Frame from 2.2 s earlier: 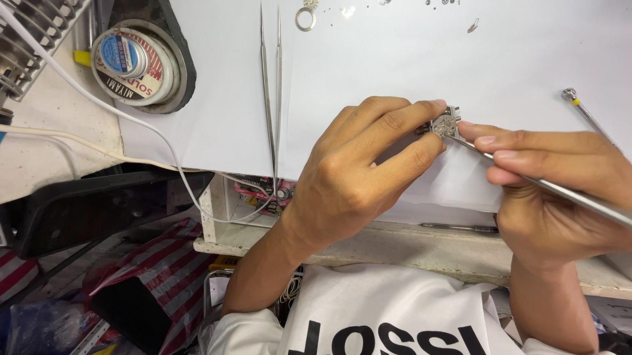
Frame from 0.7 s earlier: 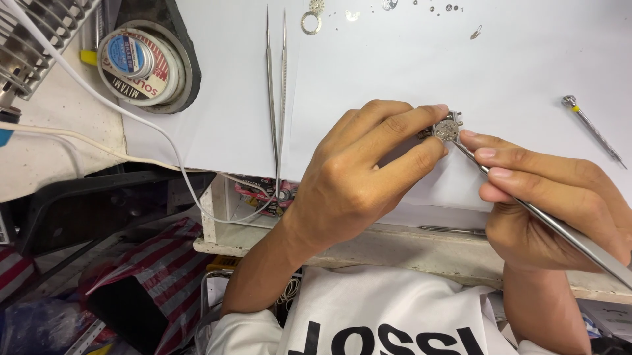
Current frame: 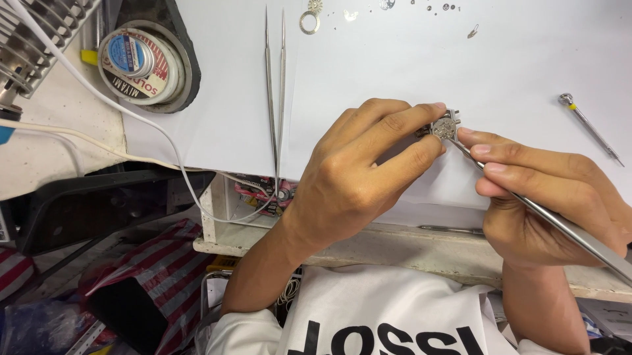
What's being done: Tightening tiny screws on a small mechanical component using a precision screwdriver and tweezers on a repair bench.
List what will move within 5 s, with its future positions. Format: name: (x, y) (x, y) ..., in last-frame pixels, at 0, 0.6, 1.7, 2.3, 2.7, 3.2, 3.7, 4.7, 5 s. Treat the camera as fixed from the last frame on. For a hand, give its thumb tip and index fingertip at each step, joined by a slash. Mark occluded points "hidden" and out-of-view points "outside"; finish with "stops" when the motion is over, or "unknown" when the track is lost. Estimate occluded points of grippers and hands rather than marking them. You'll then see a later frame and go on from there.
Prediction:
steel tweezers: (548, 215) (546, 209) (465, 228) (469, 229) (468, 236) (545, 235) (536, 241) (500, 246) (563, 226)
watch movement in metal holder: (444, 126) (443, 127) (451, 117) (456, 114) (456, 116) (454, 120) (455, 122) (448, 128) (449, 128)
tiny metal watch part: hidden hidden hidden hidden hidden hidden (457, 147) (482, 154) (482, 155)
left hand: (414, 130)/(429, 142) (416, 129)/(428, 143) (435, 124)/(438, 137) (440, 124)/(442, 136) (443, 128)/(446, 133) (449, 131)/(444, 134) (431, 127)/(442, 136) (431, 133)/(433, 149) (432, 134)/(430, 149)
right hand: (491, 164)/(496, 170) (492, 168)/(497, 168) (455, 191)/(451, 192) (452, 185)/(454, 194) (454, 217)/(448, 170) (476, 207)/(500, 180) (473, 199)/(499, 189) (490, 196)/(479, 204) (508, 182)/(521, 197)

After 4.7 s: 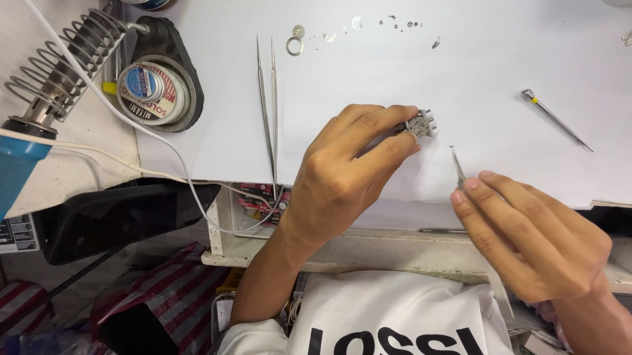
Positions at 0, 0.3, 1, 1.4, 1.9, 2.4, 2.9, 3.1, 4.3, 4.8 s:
steel tweezers: (482, 233) (547, 215) (507, 229) (498, 249) (541, 234) (497, 230) (498, 229) (492, 225) (586, 197) (589, 195)
tiny metal watch part: (451, 146) (452, 147) (472, 138) (451, 147) (451, 147) (451, 147) (451, 147) (446, 143) (504, 105) (504, 105)
right hand: (468, 187)/(460, 195) (492, 177)/(505, 190) (491, 181)/(480, 184) (485, 225)/(467, 207) (482, 177)/(500, 186) (475, 173)/(474, 196) (478, 178)/(472, 194) (477, 175)/(468, 187) (530, 138)/(555, 150) (533, 131)/(553, 141)

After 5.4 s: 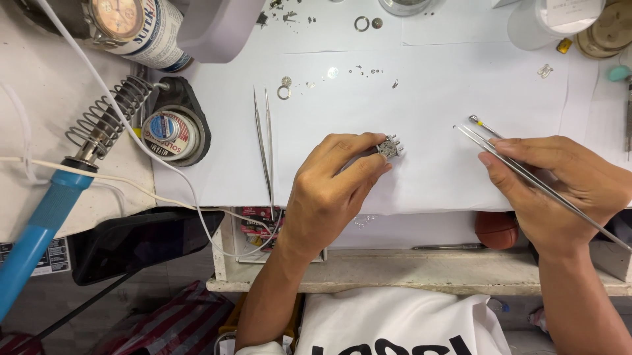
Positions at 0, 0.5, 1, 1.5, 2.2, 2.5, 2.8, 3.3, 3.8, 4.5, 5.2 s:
steel tweezers: (545, 189) (539, 184) (541, 181) (544, 185) (531, 197) (554, 182) (548, 171) (534, 212) (534, 212) (527, 213) (529, 211)
tiny metal watch part: (454, 126) (454, 126) (454, 126) (454, 126) (455, 131) (448, 152) (428, 175) (423, 170) (439, 152) stops
right hand: (485, 146)/(508, 146) (483, 147)/(500, 146) (480, 146)/(498, 145) (481, 150)/(499, 146) (478, 155)/(494, 161) (488, 163)/(508, 158) (467, 180)/(477, 173) (463, 185)/(476, 189) (471, 167)/(485, 172) (466, 176)/(484, 177) (467, 176)/(483, 176)

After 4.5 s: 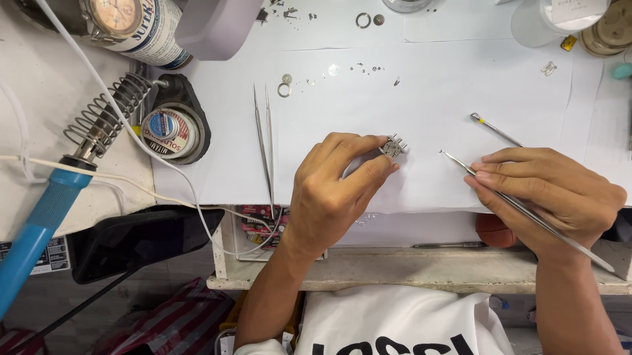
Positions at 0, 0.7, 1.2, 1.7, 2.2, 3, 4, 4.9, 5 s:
steel tweezers: (529, 213) (531, 211) (531, 209) (519, 216) (565, 207) (559, 194) (578, 190) (542, 221) (508, 234)
precision screwdriver with yellow band: (503, 135) (503, 135) (503, 135) (503, 135) (503, 135) (503, 135) (574, 98) (600, 91) (600, 91)
tiny metal watch part: (440, 151) (440, 151) (440, 151) (440, 151) (440, 151) (440, 151) (440, 151) (504, 146) (497, 163)
right hand: (467, 175)/(486, 176) (468, 175)/(485, 175) (467, 176)/(485, 177) (464, 175)/(476, 181) (507, 165)/(532, 169) (501, 148)/(521, 152) (513, 149)/(537, 149) (504, 168)/(515, 186) (493, 182)/(485, 195)

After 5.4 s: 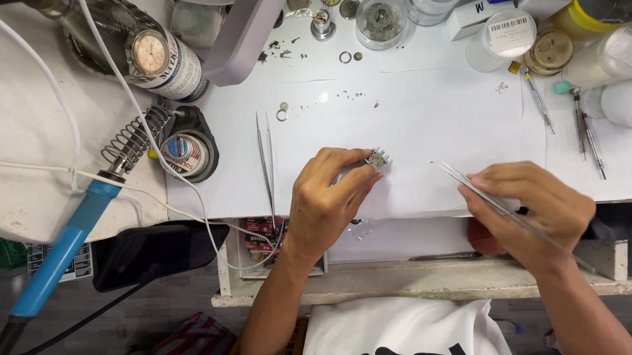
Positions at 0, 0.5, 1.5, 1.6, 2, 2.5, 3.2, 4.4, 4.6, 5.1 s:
steel tweezers: (515, 217) (512, 206) (496, 245) (503, 231) (504, 221) (504, 221) (500, 220) (469, 229) (513, 222) (499, 214)
right hand: (461, 180)/(480, 187) (455, 181)/(469, 177) (449, 201)/(463, 212) (453, 199)/(470, 202) (447, 194)/(460, 194) (449, 193)/(464, 195) (446, 191)/(462, 193) (456, 209)/(448, 202) (465, 190)/(474, 195) (451, 180)/(465, 188)

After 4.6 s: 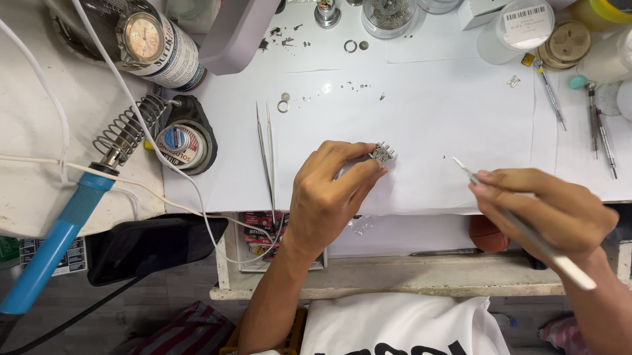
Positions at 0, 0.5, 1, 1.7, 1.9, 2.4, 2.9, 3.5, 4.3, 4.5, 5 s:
steel tweezers: (523, 223) (508, 215) (490, 217) (483, 219) (484, 220) (453, 231) (433, 225) (438, 223) stops
tiny metal watch part: (443, 157) (443, 157) (442, 153) (443, 151) (444, 151) (401, 169) (387, 169) hidden hidden hidden hidden
left hand: (380, 163)/(373, 166) (381, 162)/(375, 166) (381, 163)/(373, 166) (378, 164)/(374, 167) (380, 164)/(373, 169) (379, 164)/(374, 169) (377, 164)/(375, 173) (371, 164)/(374, 170) stops
right hand: (474, 189)/(483, 194) (459, 178)/(473, 187) (462, 177)/(464, 192) (460, 185)/(461, 196) (465, 186)/(462, 195) (434, 205)/(427, 208) (418, 196)/(410, 205) stops

